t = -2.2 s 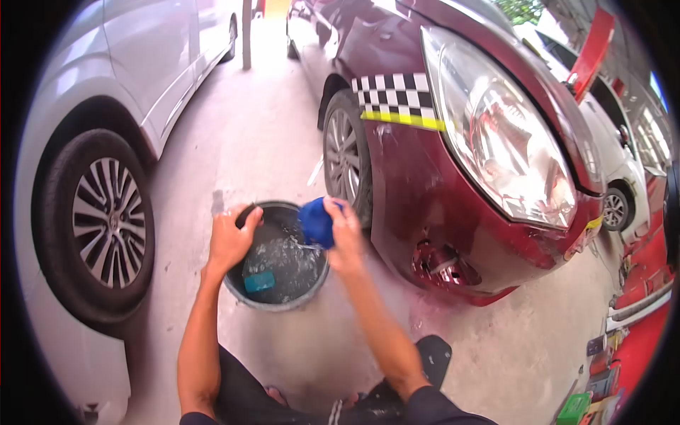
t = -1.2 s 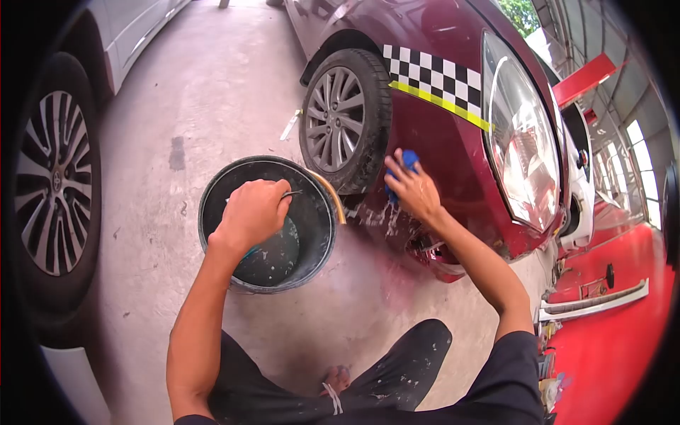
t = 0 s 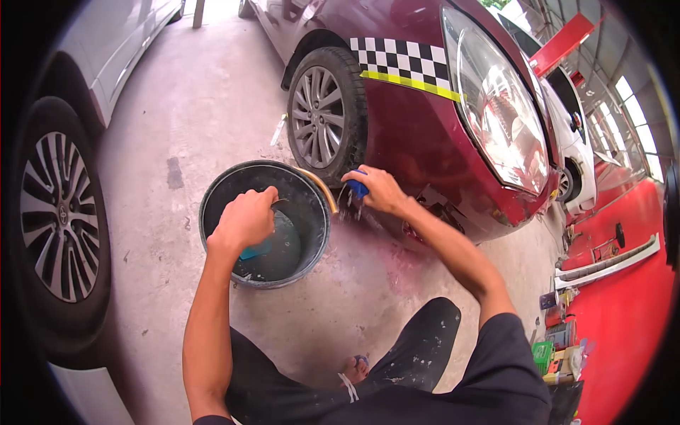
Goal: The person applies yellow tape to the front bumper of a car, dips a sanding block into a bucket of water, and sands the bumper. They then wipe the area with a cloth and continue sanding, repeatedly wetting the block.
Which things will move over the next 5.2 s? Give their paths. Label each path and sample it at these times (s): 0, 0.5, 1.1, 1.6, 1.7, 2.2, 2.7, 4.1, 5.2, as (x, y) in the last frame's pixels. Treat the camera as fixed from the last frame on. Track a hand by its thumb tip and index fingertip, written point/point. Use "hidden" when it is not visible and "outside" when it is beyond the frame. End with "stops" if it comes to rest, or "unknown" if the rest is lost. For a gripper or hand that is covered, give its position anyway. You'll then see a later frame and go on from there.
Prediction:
blue cloth: (357, 187) (262, 252) stops
gray sandpaper sheet: (277, 202) (248, 201) (274, 183) (314, 132) (321, 124) (352, 90) (388, 109) (385, 107) (381, 120)
left hand: (266, 210)/(269, 202) (240, 207)/(236, 195) (277, 178)/(285, 173) (269, 242)/(268, 241) (271, 243)/(270, 242) (347, 98)/(348, 97) (399, 126)/(384, 102) (400, 120)/(382, 99) (385, 135)/(375, 115)
right hand: (358, 192)/(344, 179) (249, 238)/(243, 211) (289, 177)/(288, 183) (529, 102)/(531, 88) stops

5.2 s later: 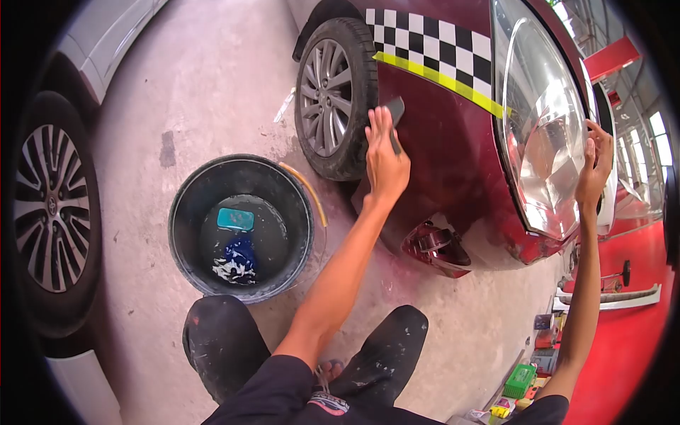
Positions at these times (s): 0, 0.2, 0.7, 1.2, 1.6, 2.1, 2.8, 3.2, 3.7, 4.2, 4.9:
gray sandpaper sheet: (392, 120) (396, 143) (393, 125) (392, 113) (399, 143) (394, 94) (395, 140) (394, 120) (397, 121) (417, 163) (412, 146)
left hand: (394, 141)/(385, 113) (395, 150)/(389, 122) (394, 141)/(389, 116) (396, 133)/(388, 110) (401, 144)/(392, 119) (396, 116)/(395, 91) (394, 144)/(389, 117) (395, 134)/(388, 112) (398, 142)/(395, 116) (421, 179)/(408, 150) (426, 172)/(407, 136)

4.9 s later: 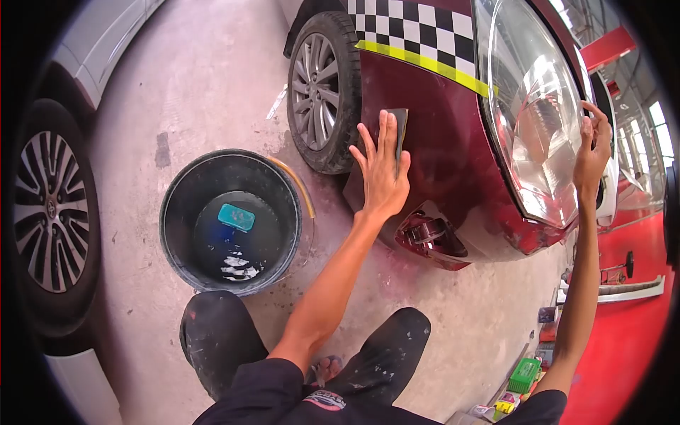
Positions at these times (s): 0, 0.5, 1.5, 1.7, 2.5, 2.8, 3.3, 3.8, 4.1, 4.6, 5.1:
gray sandpaper sheet: (396, 132) (401, 140) (404, 108) (399, 158) (396, 116) (397, 120) (390, 152) (377, 115) (374, 107) (374, 117) (383, 134)
left hand: (412, 158)/(391, 122) (409, 161)/(394, 125) (395, 132)/(398, 104) (394, 164)/(398, 137) (392, 139)/(393, 110) (393, 142)/(393, 114) (388, 158)/(382, 132) (381, 136)/(373, 110) (377, 127)/(369, 102) (374, 134)/(368, 110) (377, 135)/(372, 108)

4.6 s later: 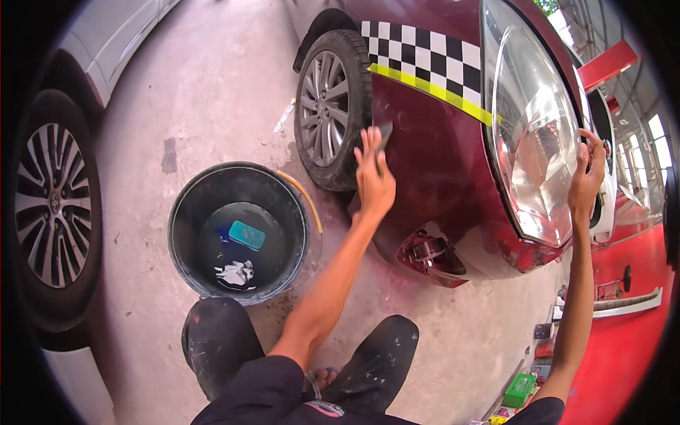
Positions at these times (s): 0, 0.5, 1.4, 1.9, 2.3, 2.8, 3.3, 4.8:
gray sandpaper sheet: (382, 139) (391, 157) (385, 130) (382, 118) (380, 113) (381, 139) (382, 169) (383, 132)
left hand: (382, 157)/(378, 132) (385, 157)/(382, 131) (385, 145)/(378, 122) (385, 140)/(374, 118) (381, 139)/(372, 117) (380, 152)/(374, 131) (381, 167)/(371, 144) (383, 149)/(378, 127)

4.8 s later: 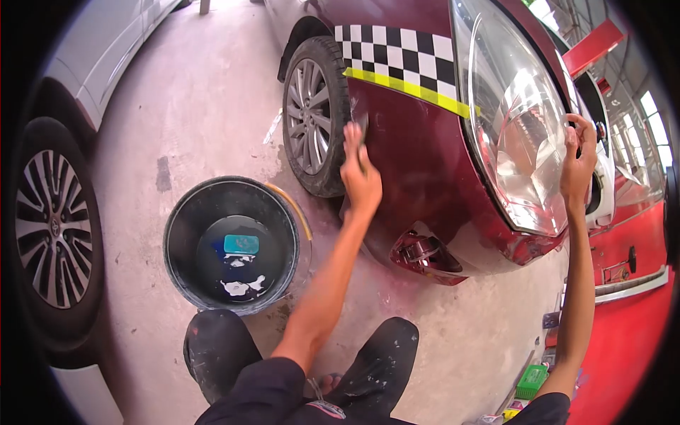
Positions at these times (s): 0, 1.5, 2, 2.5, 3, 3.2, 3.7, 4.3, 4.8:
gray sandpaper sheet: (362, 136) (395, 147) (385, 169) (388, 194) (379, 156) (391, 176) (399, 154) (393, 118) (427, 168)
left hand: (363, 152)/(357, 131) (389, 160)/(387, 133) (383, 185)/(381, 159) (385, 200)/(382, 174) (383, 181)/(376, 154) (389, 192)/(385, 167) (394, 168)/(391, 141) (395, 150)/(392, 122) (413, 170)/(413, 141)

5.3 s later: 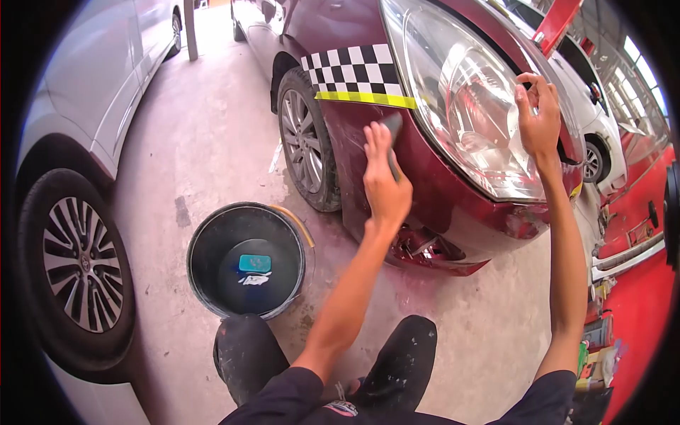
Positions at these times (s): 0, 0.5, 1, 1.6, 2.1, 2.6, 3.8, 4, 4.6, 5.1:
blue cloth: hidden hidden hidden hidden hidden hidden (253, 246) (256, 221) (251, 243) (239, 233)
gray sandpaper sheet: (391, 133) (391, 129) (420, 171) (417, 167) (288, 191) (250, 236) (275, 230) (278, 209) (283, 225) (274, 226)
left hand: (393, 160)/(388, 131) (395, 158)/(388, 128) (411, 175)/(404, 148) (408, 174)/(401, 147) (283, 191)/(293, 189) (247, 229)/(247, 221) (247, 205)/(253, 217) (253, 207)/(269, 231) (255, 215)/(260, 221) (237, 214)/(250, 215)
right hand: (517, 87)/(521, 78) (515, 88)/(521, 80) (515, 84)/(523, 78) (514, 85)/(521, 78) (349, 189)/(361, 156) (257, 242)/(264, 233) (260, 236)/(275, 235) (262, 213)/(266, 218) (285, 224)/(271, 229) (285, 227)/(273, 224)

